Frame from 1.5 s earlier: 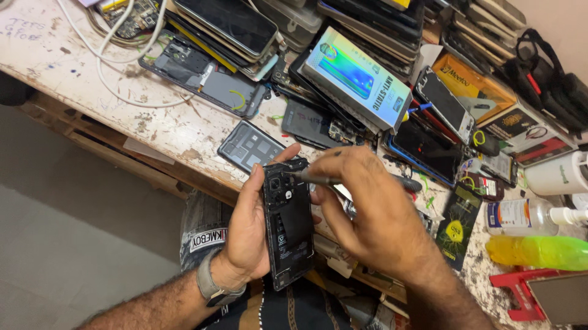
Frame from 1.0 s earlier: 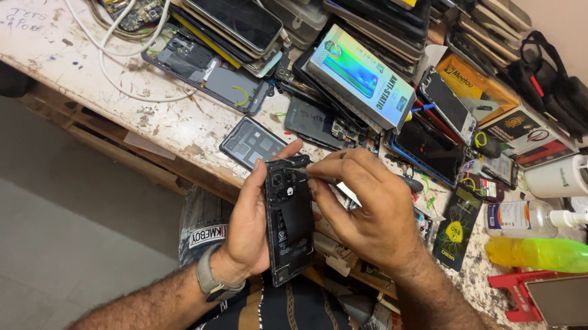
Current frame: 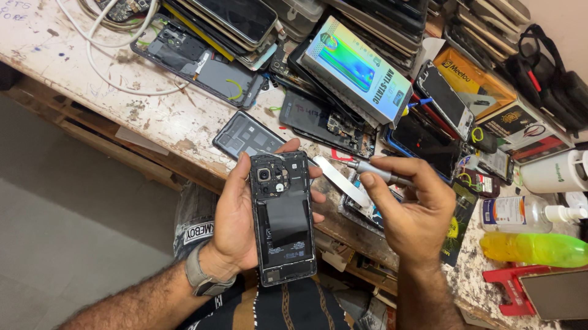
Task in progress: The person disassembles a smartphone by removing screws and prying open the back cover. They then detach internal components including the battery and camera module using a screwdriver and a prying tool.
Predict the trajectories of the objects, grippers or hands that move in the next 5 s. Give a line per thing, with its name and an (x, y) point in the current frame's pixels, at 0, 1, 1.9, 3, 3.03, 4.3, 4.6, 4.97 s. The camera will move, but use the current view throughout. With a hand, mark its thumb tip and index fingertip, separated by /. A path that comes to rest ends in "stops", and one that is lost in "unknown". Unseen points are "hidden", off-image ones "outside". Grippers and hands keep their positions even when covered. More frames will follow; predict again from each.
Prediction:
black smartphone with its back removed: (283, 218) (282, 216) (263, 214) (265, 211) (266, 211) (278, 208) (276, 211) (275, 216)
silver precision screwdriver: (372, 171) (343, 183) (320, 142) (311, 139) stops
flat metal prying tool: (342, 182) (342, 182) hidden (347, 172) (347, 174) hidden (309, 174) (312, 180)
black motherboard cover with graphite flap: (279, 181) (279, 180) (255, 179) (257, 175) (257, 175) (270, 184) (268, 186) (268, 188)
left hand: (242, 153)/(299, 142) (243, 153)/(298, 142) (215, 156)/(273, 140) (220, 152)/(276, 138) (220, 152)/(276, 138) (228, 171)/(279, 146) (227, 170)/(279, 148) (229, 168)/(284, 152)
right hand: (365, 177)/(378, 163) (345, 192)/(353, 182) (313, 148)/(326, 142) (345, 184)/(344, 167) (347, 186)/(345, 168) (306, 183)/(312, 181) (308, 183)/(311, 189) (310, 188)/(305, 195)

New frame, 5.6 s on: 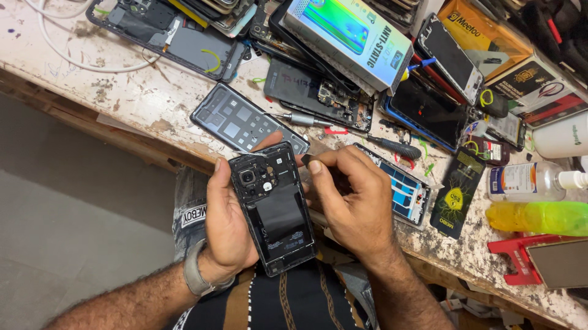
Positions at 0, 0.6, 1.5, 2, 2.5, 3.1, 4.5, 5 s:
black smartphone with its back removed: (273, 208) (275, 210) (278, 219) (279, 222) (277, 222) (277, 218) stops
flat metal prying tool: (317, 149) (305, 158) (306, 163) (309, 166) (308, 173) (308, 174) (326, 174) (338, 172)
black motherboard cover with graphite flap: (264, 178) (266, 180) (272, 189) (275, 190) (276, 189) (276, 187) (277, 185) (282, 187)
left hand: (219, 158)/(278, 137) (222, 160)/(279, 139) (230, 166)/(292, 152) (237, 164)/(297, 154) (238, 161)/(296, 154) (239, 161)/(295, 152) (235, 161)/(290, 143) (241, 160)/(296, 145)
right hand: (315, 165)/(315, 169) (311, 163)/(312, 163) (311, 162)/(310, 176) (313, 169)/(314, 180) (310, 174)/(312, 187) (311, 176)/(313, 190) (312, 181)/(311, 165) (311, 177)/(316, 173)

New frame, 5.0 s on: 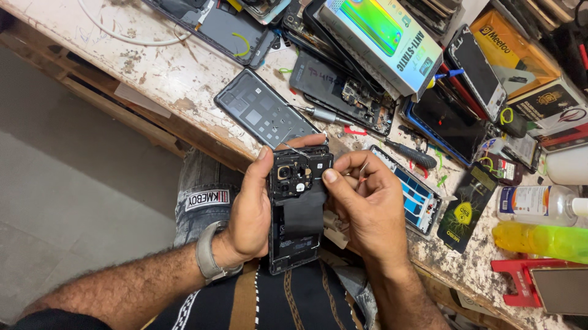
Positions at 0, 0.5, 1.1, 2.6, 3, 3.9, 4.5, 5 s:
black smartphone with its back removed: (298, 208) (297, 210) (296, 210) (287, 226) (287, 228) (291, 235) (289, 231) (281, 236)
flat metal prying tool: (358, 171) (358, 172) (361, 169) (305, 164) (309, 162) (310, 172) (317, 168) (350, 157)
black motherboard cover with graphite flap: (301, 179) (302, 180) (301, 179) (300, 195) (300, 196) (309, 204) (307, 202) (295, 203)
left hand: (265, 146)/(321, 138) (266, 148)/(320, 141) (265, 147)/(320, 142) (278, 154)/(325, 186) (279, 155)/(324, 186) (291, 162)/(331, 203) (291, 159)/(326, 195) (299, 162)/(325, 188)
right hand: (331, 173)/(336, 169) (332, 175)/(337, 171) (332, 173)/(337, 168) (316, 177)/(315, 164) (315, 179)/(312, 166) (316, 175)/(309, 173) (326, 175)/(318, 171) (321, 206)/(306, 198)

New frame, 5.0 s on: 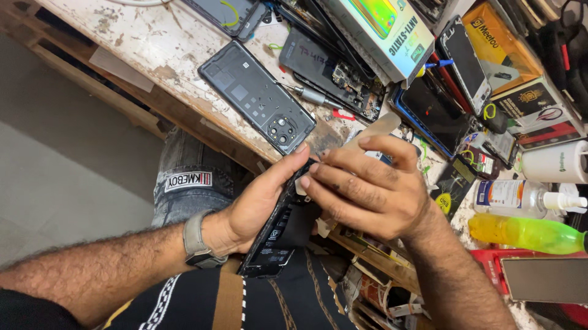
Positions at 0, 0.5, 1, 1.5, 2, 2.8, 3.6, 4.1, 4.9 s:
black smartphone with its back removed: (280, 222) (280, 226) (286, 226) (293, 230) (281, 212) (254, 182) (271, 173) (278, 175) (282, 176)
silver precision screwdriver: (314, 96) (314, 96) (314, 96) (314, 96) (314, 96) (329, 94) (356, 122) (305, 163) (310, 158)
flat metal prying tool: (358, 142) (322, 143) (344, 125) (368, 106) (393, 85) hidden (360, 115) stops
black motherboard cover with graphite flap: (296, 188) (295, 198) (309, 201) (318, 202) (292, 177) (252, 138) (270, 128) (279, 129) (283, 129)
left hand: (302, 145)/(329, 173) (302, 150)/(338, 159) (299, 154)/(336, 142) (299, 157)/(339, 185) (264, 131)/(322, 151) (199, 96)/(275, 102) (220, 84)/(289, 92) (229, 83)/(296, 91) (233, 86)/(295, 91)
right hand: (324, 192)/(310, 183) (322, 193)/(304, 181) (321, 188)/(298, 180) (311, 191)/(296, 187) (365, 92)/(368, 85) (337, 110)/(339, 91) (368, 127)/(372, 113) (314, 168)/(314, 148) (305, 166)/(310, 145)

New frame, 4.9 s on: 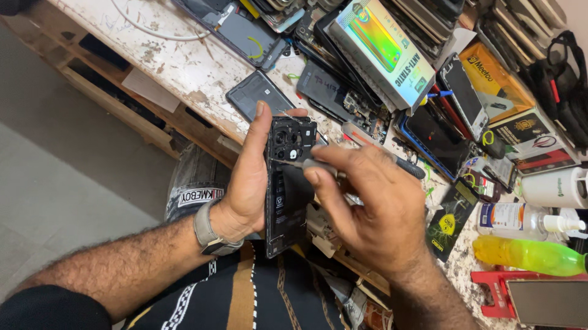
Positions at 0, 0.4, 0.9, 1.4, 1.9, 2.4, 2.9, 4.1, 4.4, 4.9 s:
silver precision screwdriver: (318, 168) (326, 158) (416, 139) hidden hidden hidden (335, 180) (351, 187) (351, 192) (343, 208)
black motherboard cover with graphite flap: (293, 146) (284, 143) (282, 147) (287, 152) (288, 154) (290, 153) (291, 155) (294, 158) (294, 157) (295, 164)
left hand: (255, 107)/(304, 115) (245, 105)/(298, 113) (241, 104)/(301, 119) (253, 103)/(309, 125) (259, 107)/(313, 125) (260, 108)/(311, 127) (261, 109)/(310, 126) (266, 112)/(312, 129) (265, 111)/(314, 128) (253, 109)/(303, 119)
right hand: (313, 175)/(318, 156) (335, 173)/(337, 161) (396, 135)/(391, 119) (313, 181)/(311, 132) (317, 174)/(312, 139) (317, 177)/(314, 140) (318, 178)/(317, 140) (323, 181)/(321, 143) (322, 182)/(322, 146) (318, 187)/(325, 155)

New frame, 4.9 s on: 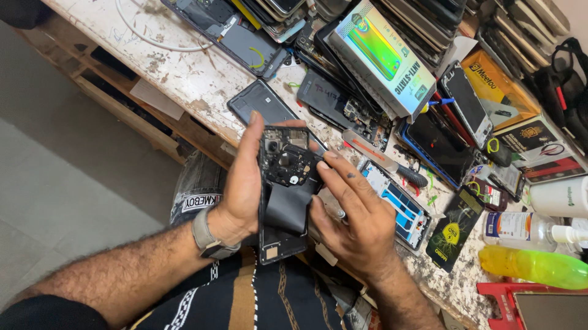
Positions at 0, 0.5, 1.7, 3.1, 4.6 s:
black smartphone with its back removed: (284, 195) (285, 199) (261, 148) (230, 169) (310, 206)
silver precision screwdriver: (341, 215) (349, 199) (353, 158) (273, 120) (347, 157)
black motherboard cover with graphite flap: (294, 171) (299, 166) (307, 157) stops
left hand: (253, 118)/(302, 127) (255, 117)/(304, 131) (200, 63)/(271, 71) (152, 102)/(229, 89) (283, 146)/(341, 175)
right hand: (317, 194)/(324, 162) (322, 190)/(328, 156) (321, 152)/(320, 130) (275, 132)/(274, 117) (339, 158)/(352, 139)

